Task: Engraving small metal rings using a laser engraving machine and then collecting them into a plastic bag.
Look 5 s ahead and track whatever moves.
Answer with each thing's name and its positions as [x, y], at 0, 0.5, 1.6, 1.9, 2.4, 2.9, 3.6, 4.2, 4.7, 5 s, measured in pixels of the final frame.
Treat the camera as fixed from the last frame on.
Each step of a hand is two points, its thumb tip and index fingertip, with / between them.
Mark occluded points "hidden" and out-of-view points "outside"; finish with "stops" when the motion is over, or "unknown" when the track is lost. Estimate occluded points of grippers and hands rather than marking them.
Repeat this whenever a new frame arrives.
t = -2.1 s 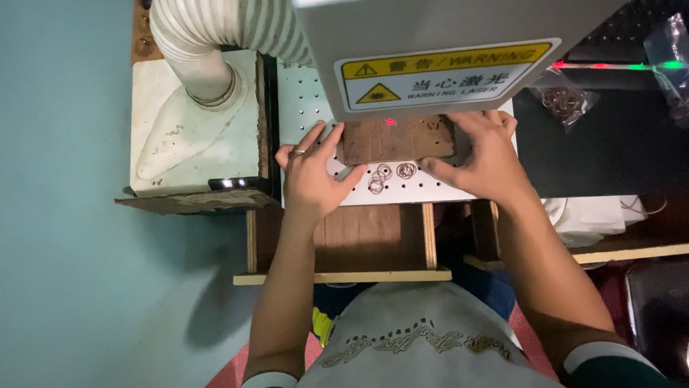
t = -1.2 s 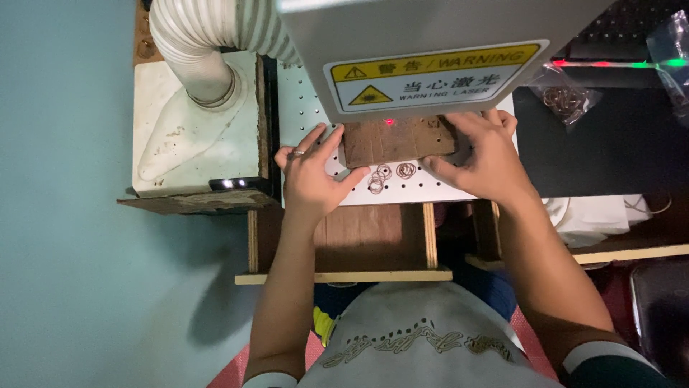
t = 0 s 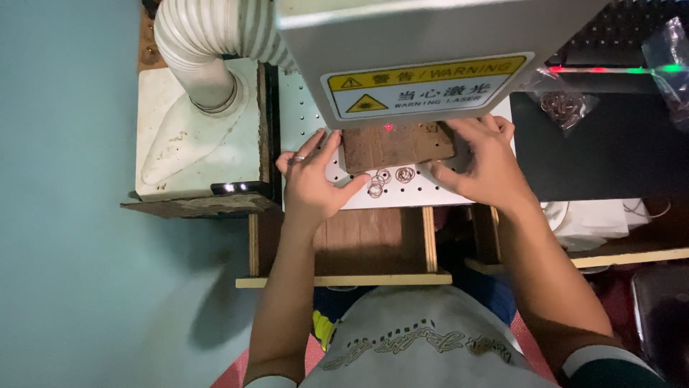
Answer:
small metal ring: [405, 175] [405, 175] [405, 175] [405, 176] [410, 176] [397, 181] [388, 122] stops
left hand: [365, 180]/[336, 134] [365, 180]/[335, 132] [360, 172]/[350, 135] [360, 171]/[350, 133] [378, 187]/[372, 176] [391, 188]/[393, 188] [383, 134]/[377, 122] [379, 128]/[380, 121] stops
right hand: [434, 171]/[437, 128] [449, 162]/[446, 116] [423, 131]/[422, 126] [409, 186]/[409, 184] [422, 175]/[420, 179] [408, 181]/[407, 183] [402, 124]/[399, 121] [398, 122]/[400, 118] [399, 127]/[396, 119] [400, 129]/[397, 122]

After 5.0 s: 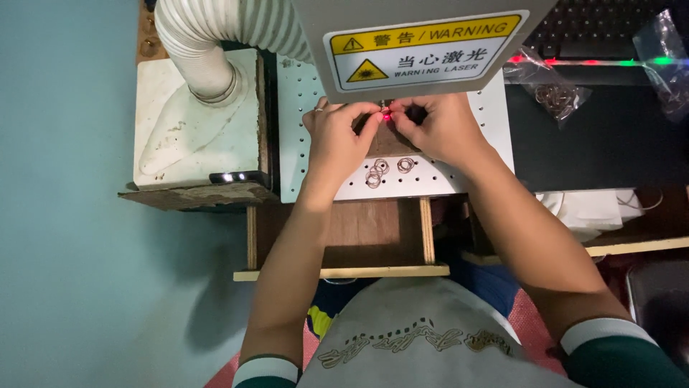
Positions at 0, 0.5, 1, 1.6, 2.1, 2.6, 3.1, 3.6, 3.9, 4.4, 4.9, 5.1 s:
left hand: [380, 117]/[379, 111] [378, 116]/[386, 108] [381, 115]/[383, 108] [383, 126]/[390, 108] [381, 129]/[386, 109] [382, 111]/[384, 104] [382, 110]/[384, 105] [363, 165]/[337, 117] [357, 162]/[336, 121] stops
right hand: [399, 119]/[397, 112] [410, 96]/[414, 103] [402, 99]/[409, 104] [407, 100]/[413, 105] [401, 111]/[405, 107] [397, 112]/[406, 111] [396, 107]/[403, 105] [433, 163]/[449, 114] [430, 159]/[440, 116] stops

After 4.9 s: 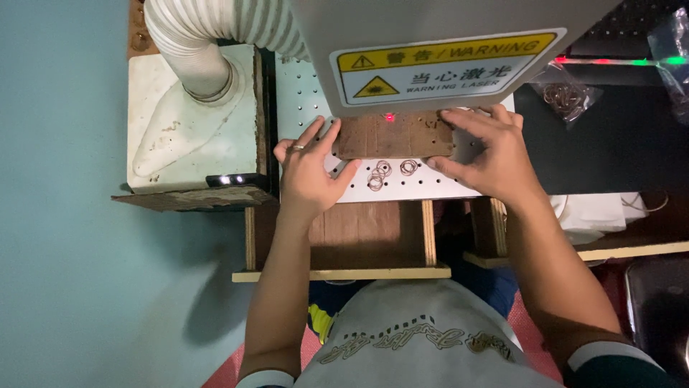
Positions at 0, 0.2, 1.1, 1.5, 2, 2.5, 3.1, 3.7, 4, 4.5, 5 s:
small metal ring: [390, 116] [390, 116] [390, 116] [390, 116] [390, 116] [395, 149] [444, 267] [430, 100] [422, 105] stops
left hand: [355, 165]/[337, 121] [356, 165]/[337, 120] [356, 164]/[335, 119] [357, 165]/[331, 117] [354, 161]/[329, 119] [387, 175]/[374, 153] [426, 258]/[429, 244] [412, 184]/[411, 179] [406, 174]/[408, 173] [399, 176]/[400, 172] [394, 172]/[394, 165]
right hand: [435, 163]/[445, 118] [435, 164]/[445, 118] [434, 165]/[444, 117] [437, 162]/[452, 113] [415, 110]/[416, 93] [402, 144]/[398, 141] [454, 263]/[502, 224] [443, 99]/[443, 90] [453, 90]/[453, 86] [425, 154]/[422, 148] [402, 170]/[405, 172]

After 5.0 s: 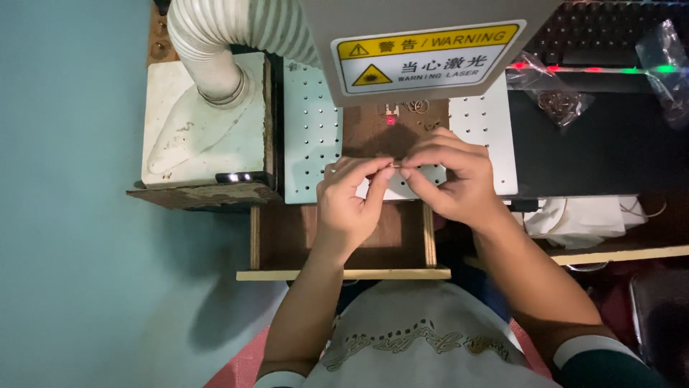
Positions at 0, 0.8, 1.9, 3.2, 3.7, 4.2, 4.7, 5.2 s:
small metal ring: [396, 165] [389, 117] stops
left hand: [392, 169]/[392, 162] [382, 125]/[379, 118] [383, 123]/[381, 119] [361, 167]/[339, 127] stops
right hand: [399, 166]/[402, 168] [400, 120]/[403, 117] [399, 118]/[401, 119] [432, 165]/[438, 125] [434, 166]/[439, 124] [434, 167]/[441, 122] [445, 155]/[454, 114] [399, 115]/[403, 121]

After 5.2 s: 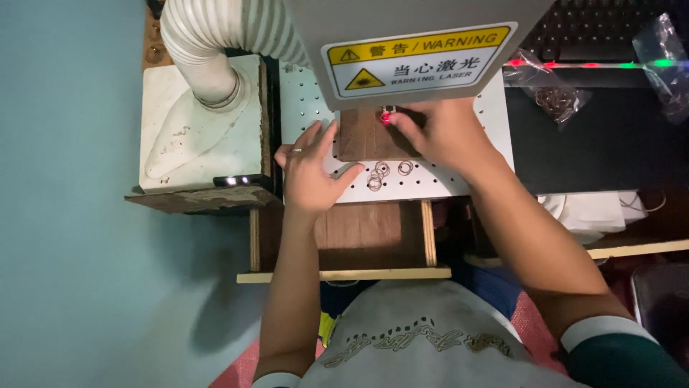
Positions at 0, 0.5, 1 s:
small metal ring: [386, 116] [417, 108] [417, 108]
right hand: [398, 114]/[402, 120] [426, 120]/[425, 118] [414, 175]/[414, 176]

